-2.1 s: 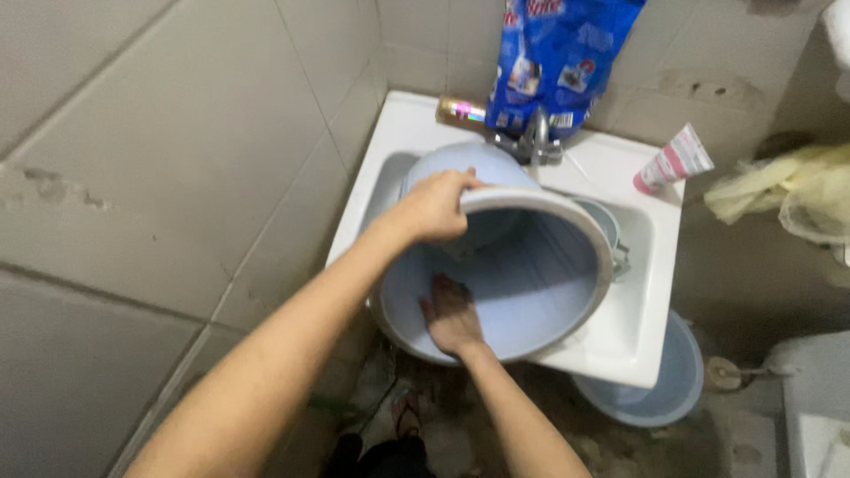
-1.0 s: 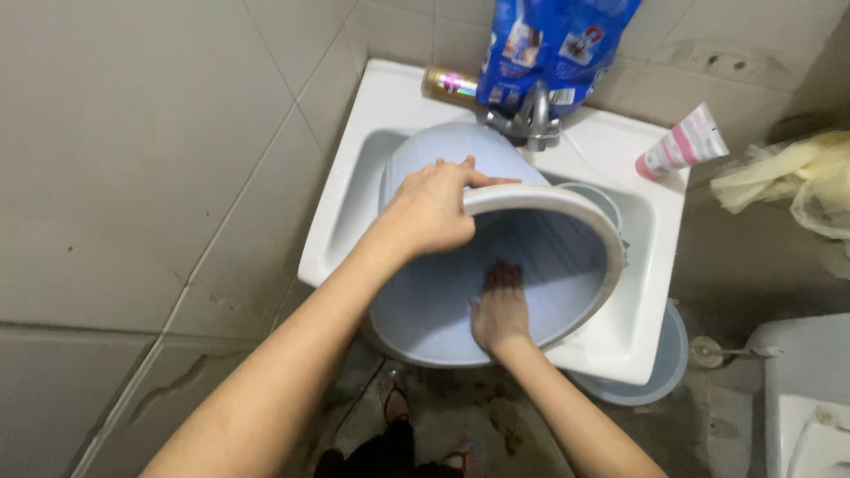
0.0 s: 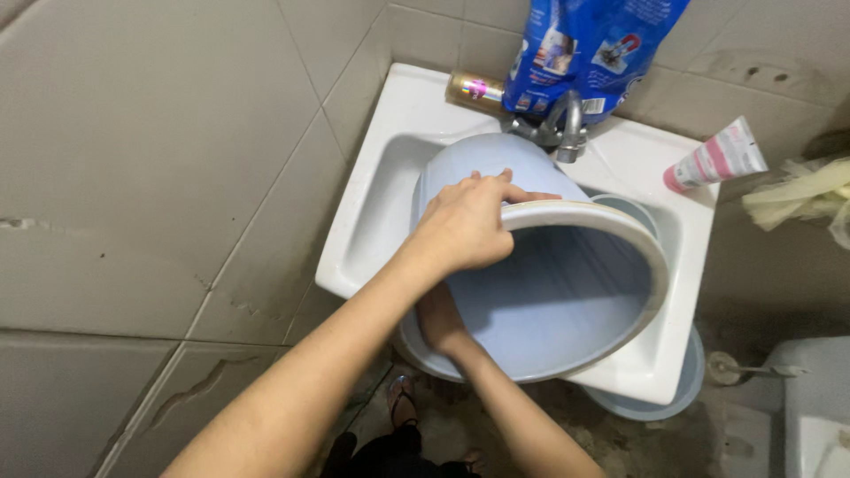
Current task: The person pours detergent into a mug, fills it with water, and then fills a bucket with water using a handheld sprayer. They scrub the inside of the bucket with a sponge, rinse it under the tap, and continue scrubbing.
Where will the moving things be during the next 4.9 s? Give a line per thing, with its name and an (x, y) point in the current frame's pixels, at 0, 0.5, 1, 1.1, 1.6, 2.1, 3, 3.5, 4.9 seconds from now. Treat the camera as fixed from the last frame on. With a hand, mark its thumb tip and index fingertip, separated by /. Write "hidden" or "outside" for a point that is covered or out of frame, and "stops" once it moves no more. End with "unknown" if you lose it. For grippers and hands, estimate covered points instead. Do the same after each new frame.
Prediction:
large light blue plastic bucket: (529, 260) (533, 266) (529, 262) (533, 267) (545, 266) (552, 260) (549, 260) (545, 247) (551, 257)
dark green scouring sponge: (489, 293) (465, 287) (532, 284) (488, 292) (575, 306) (575, 304) (574, 301) (468, 314) hidden
left hand: (497, 228)/(538, 198) (498, 230)/(558, 200) (508, 236)/(543, 205) (512, 233)/(549, 205) (510, 234)/(566, 198) (510, 223)/(553, 194) (497, 224)/(558, 187) (499, 213)/(560, 183) (502, 224)/(566, 194)
right hand: (414, 288)/(416, 265) (441, 281)/(459, 263) (494, 305)/(519, 272) (459, 298)/(471, 280) (550, 340)/(566, 310) (430, 329)/(432, 296) (534, 334)/(552, 290) (466, 354)/(460, 347) (420, 272)/(426, 253)

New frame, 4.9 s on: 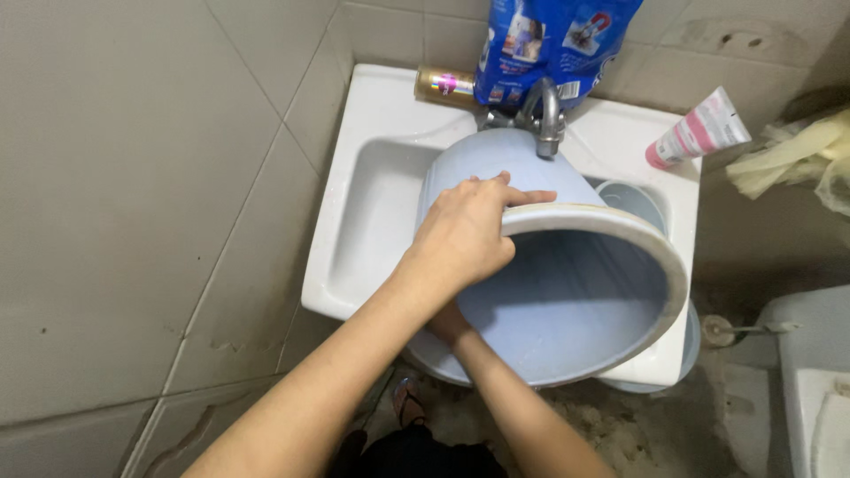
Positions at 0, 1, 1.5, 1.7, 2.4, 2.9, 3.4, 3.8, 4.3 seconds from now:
large light blue plastic bucket: (542, 260) (518, 273) (533, 270) (529, 276) (522, 269) (526, 268) (527, 275) (532, 280) (538, 278)
dark green scouring sponge: hidden (552, 259) (562, 278) (567, 285) (522, 309) (520, 293) (518, 277) (465, 326) hidden
left hand: (488, 231)/(550, 193) (502, 229)/(545, 196) (512, 227)/(556, 199) (515, 226)/(554, 196) (508, 216)/(541, 191) (495, 233)/(548, 201) (484, 237)/(541, 201) (481, 242)/(542, 203) (476, 250)/(538, 207)
right hand: (414, 281)/(418, 259) (513, 297)/(534, 248) (423, 340)/(425, 311) (534, 321)/(544, 281) (511, 338)/(517, 322) (397, 305)/(400, 281) (477, 299)/(499, 269) (453, 363)/(457, 322) (412, 316)/(413, 290)

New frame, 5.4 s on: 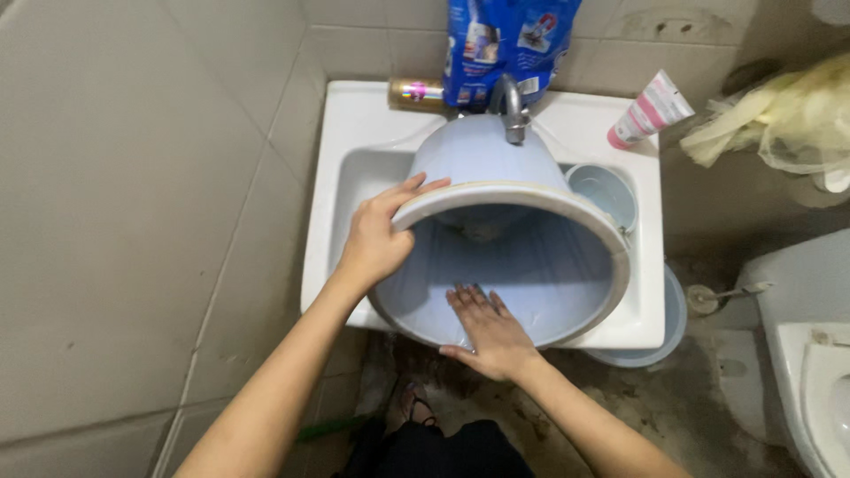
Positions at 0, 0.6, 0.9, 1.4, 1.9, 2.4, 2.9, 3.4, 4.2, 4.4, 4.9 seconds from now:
large light blue plastic bucket: (497, 239) (513, 242) (507, 247) (472, 236) (483, 228) (495, 236) (494, 215) (466, 228) (495, 237) (507, 231) (518, 230)
dark green scouring sponge: (466, 293) (496, 320) (543, 274) (445, 309) (474, 307) (537, 349) (689, 149) (690, 148) (691, 146) (561, 234) (549, 296)
left hand: (399, 234)/(444, 191) (470, 152)/(491, 115) (431, 179)/(446, 159) (363, 216)/(365, 197) (365, 218)/(360, 193) (407, 159)/(407, 103) (388, 156)/(384, 103) (456, 110)/(443, 78) (436, 124)/(460, 82) (439, 132)/(463, 95) (448, 149)/(462, 120)
right hand: (446, 350)/(456, 295) (520, 361)/(483, 312) (511, 303)/(515, 274) (426, 333)/(427, 297) (502, 332)/(451, 296) (568, 373)/(505, 343) (686, 140)/(676, 132) (571, 239)/(579, 238) (709, 135)/(692, 125) (587, 233)/(558, 226) (535, 295)/(549, 295)

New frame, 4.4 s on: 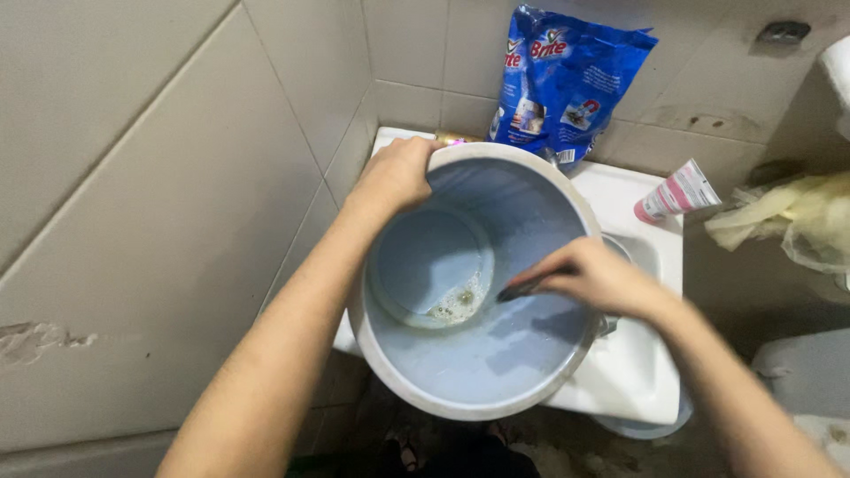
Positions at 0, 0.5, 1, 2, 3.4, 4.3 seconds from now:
large light blue plastic bucket: (473, 279) (482, 280) (493, 280) (489, 282) (487, 276) (482, 267)
dark green scouring sponge: (521, 288) (508, 345) (479, 347) (489, 352) hidden (391, 326)
left hand: (419, 181)/(444, 151) (425, 198)/(440, 173) (427, 204)/(437, 180) (428, 205)/(437, 182) (424, 198)/(429, 181) (410, 189)/(422, 166)
right hand: (544, 290)/(519, 280) (496, 342)/(509, 344) (454, 367)/(453, 347) (476, 359)/(472, 342) (393, 293)/(382, 295) (410, 349)/(397, 319)

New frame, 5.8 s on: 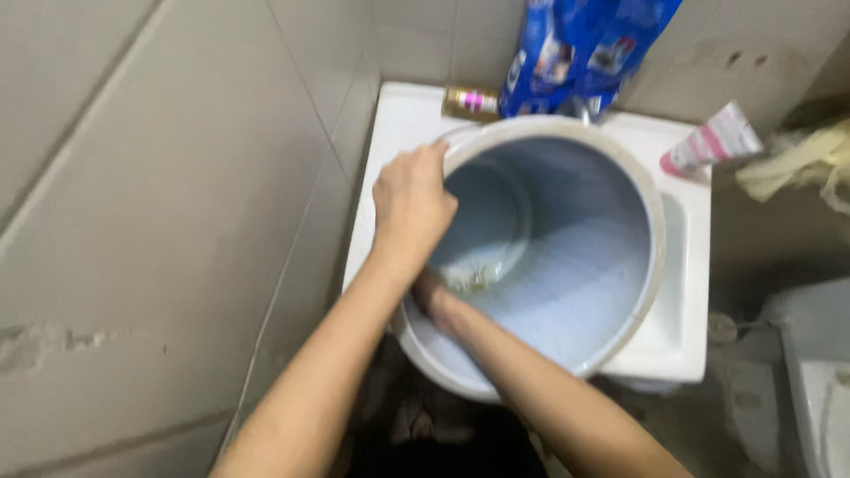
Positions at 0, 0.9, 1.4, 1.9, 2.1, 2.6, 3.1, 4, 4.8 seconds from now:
large light blue plastic bucket: (526, 256) (531, 255) (544, 259) (543, 264) (549, 264) (545, 270) (540, 259) (536, 263) (539, 270)
dark green scouring sponge: (425, 288) (456, 313) (512, 291) (576, 274) (565, 276) (558, 356) (436, 315) (585, 235) (571, 233)
left hand: (438, 183)/(445, 149) (439, 190)/(448, 154) (461, 190)/(468, 157) (465, 192)/(472, 167) (468, 188)/(476, 161) (453, 194)/(462, 164) (454, 187)/(463, 154) (437, 199)/(449, 163) (439, 201)/(453, 165)
right hand: (406, 263)/(396, 271) (455, 326)/(450, 315) (469, 308)/(487, 279) (561, 320)/(561, 286) (522, 313)/(533, 279) (525, 388)/(520, 350) (438, 354)/(440, 306) (562, 290)/(566, 258) (548, 276)/(556, 253)

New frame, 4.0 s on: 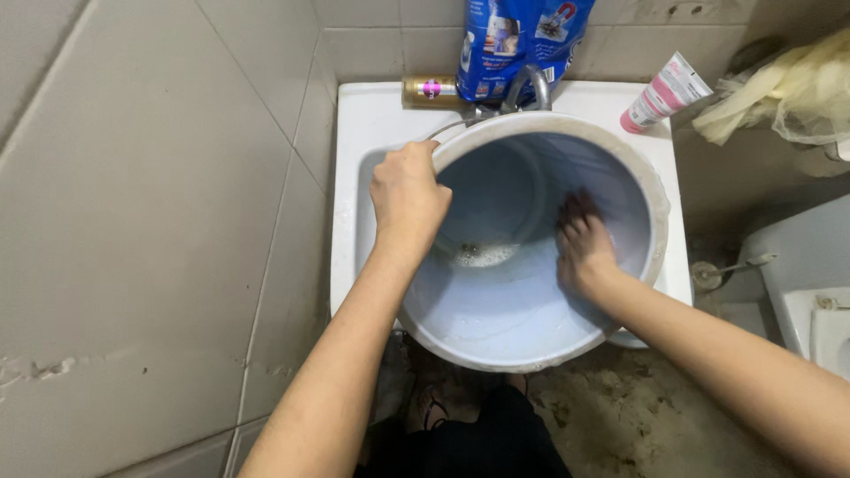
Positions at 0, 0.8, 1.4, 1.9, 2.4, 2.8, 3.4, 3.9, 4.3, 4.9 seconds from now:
large light blue plastic bucket: (529, 242) (531, 249) (529, 219) (483, 198) (387, 156) (311, 140) (305, 157) (303, 163) (344, 114) (434, 180)
dark green scouring sponge: (576, 212) (563, 212) (463, 295) (488, 299) (500, 219) hidden hidden hidden (416, 188) (473, 247)
left hand: (426, 181)/(437, 144) (429, 183)/(442, 146) (428, 164)/(435, 129) (425, 97)/(425, 69) outside outside outside outside/(307, 8) (251, 12)/(226, 4) (336, 171)/(317, 121)
right hand: (555, 268)/(559, 237) (541, 256)/(548, 233) (468, 345)/(459, 299) (514, 334)/(485, 306) (481, 228)/(479, 234) (448, 161)/(446, 185) (439, 161)/(442, 189) (433, 163)/(437, 193) (402, 214)/(396, 204) (468, 263)/(458, 248)

